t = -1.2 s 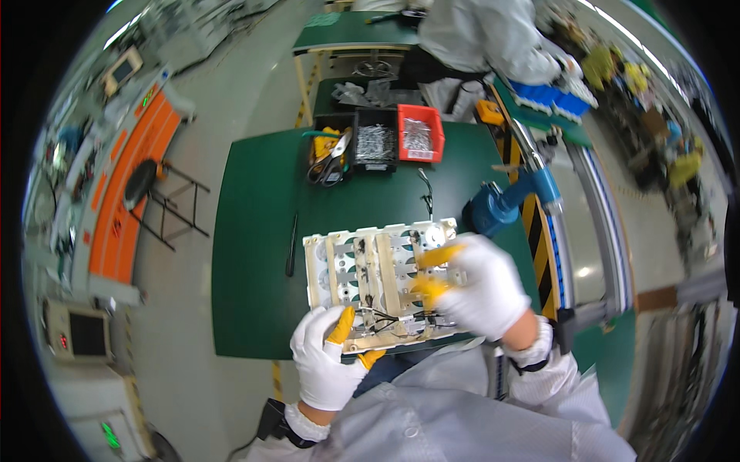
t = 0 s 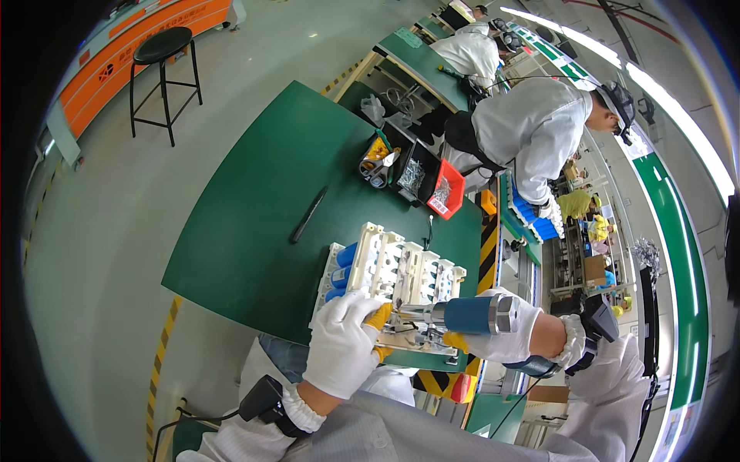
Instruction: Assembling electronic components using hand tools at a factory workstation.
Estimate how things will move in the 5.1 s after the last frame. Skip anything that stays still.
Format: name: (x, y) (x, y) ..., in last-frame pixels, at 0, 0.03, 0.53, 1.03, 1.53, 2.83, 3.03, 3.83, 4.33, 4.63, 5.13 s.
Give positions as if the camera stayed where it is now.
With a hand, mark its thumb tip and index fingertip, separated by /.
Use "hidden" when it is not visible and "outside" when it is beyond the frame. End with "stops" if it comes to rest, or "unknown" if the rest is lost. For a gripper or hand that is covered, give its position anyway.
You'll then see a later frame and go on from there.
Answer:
blue heat gun with metal nozzle: (465, 315) (465, 315) (467, 307) (466, 307) (432, 294) (486, 197) (496, 205) (512, 275) (511, 264) (508, 263) (516, 265)
left hand: (375, 346)/(379, 311) (375, 345)/(380, 311) (373, 341)/(381, 307) (374, 343)/(381, 309) (361, 322)/(351, 290) (362, 317)/(368, 310) (365, 318)/(373, 313) (365, 314)/(375, 307) (374, 307)/(376, 300) (378, 306)/(381, 301) (376, 294)/(377, 285)
right hand: (478, 333)/(465, 332) (478, 333)/(465, 331) (481, 324)/(469, 322) (479, 326)/(465, 323) (433, 317)/(428, 309) (462, 197)/(459, 197) (469, 201)/(468, 203) (488, 256)/(483, 254) (481, 245)/(478, 243) stops

